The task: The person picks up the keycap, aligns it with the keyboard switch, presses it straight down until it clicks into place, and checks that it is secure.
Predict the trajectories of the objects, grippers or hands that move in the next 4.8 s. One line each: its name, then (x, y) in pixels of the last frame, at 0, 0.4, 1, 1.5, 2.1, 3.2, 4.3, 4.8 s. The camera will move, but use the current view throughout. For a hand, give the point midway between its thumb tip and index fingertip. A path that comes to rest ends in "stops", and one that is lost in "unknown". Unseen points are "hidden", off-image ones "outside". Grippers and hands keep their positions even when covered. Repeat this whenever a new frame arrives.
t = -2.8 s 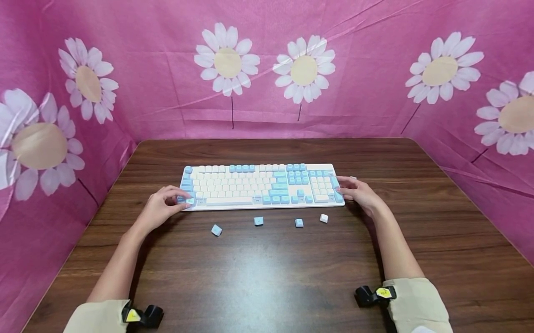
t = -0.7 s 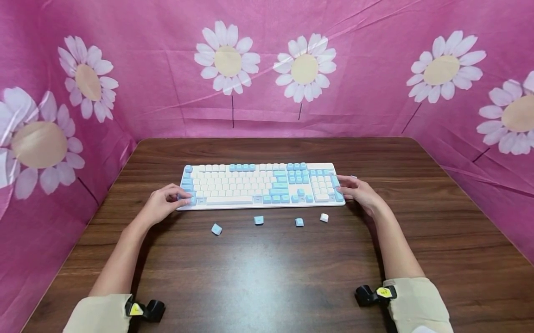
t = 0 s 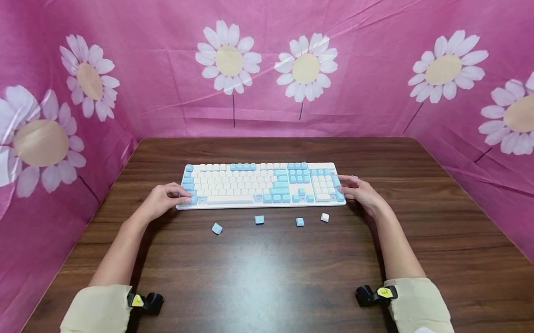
left hand: (193, 199) (193, 199) (193, 200) (192, 200) (192, 200) (202, 208) (220, 228) (221, 230)

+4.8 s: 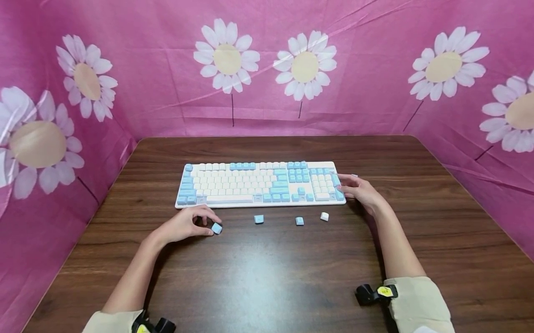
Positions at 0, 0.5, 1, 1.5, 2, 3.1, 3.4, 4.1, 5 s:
light blue keycap: (217, 228) (217, 229) (217, 227) (217, 227) (216, 224) (210, 216) (207, 213) (203, 202) (201, 198)
left hand: (221, 230) (221, 231) (221, 231) (221, 229) (220, 227) (213, 219) (210, 215) (205, 203) (202, 199)

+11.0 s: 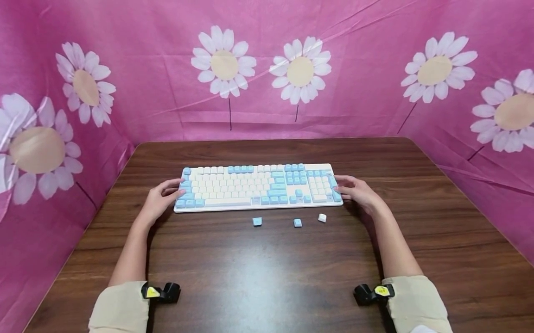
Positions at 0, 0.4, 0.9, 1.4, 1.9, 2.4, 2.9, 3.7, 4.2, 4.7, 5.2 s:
light blue keycap: (257, 222) (257, 222) (257, 222) (257, 222) (257, 222) (257, 222) (257, 222) (257, 218) (257, 208) (256, 200) (256, 198)
right hand: (341, 183) (345, 176) (314, 178) (285, 195) (267, 215) (261, 223) (259, 225) (259, 221) (260, 210) (260, 201) (259, 200)

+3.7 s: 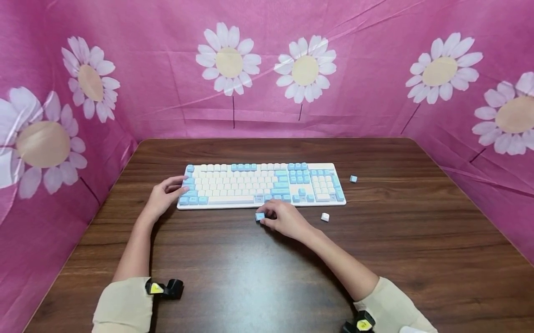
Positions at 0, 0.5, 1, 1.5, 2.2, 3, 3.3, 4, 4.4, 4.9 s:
light blue keycap: (260, 216) (261, 206) (260, 198) stops
right hand: (263, 220) (264, 208) (263, 199) stops

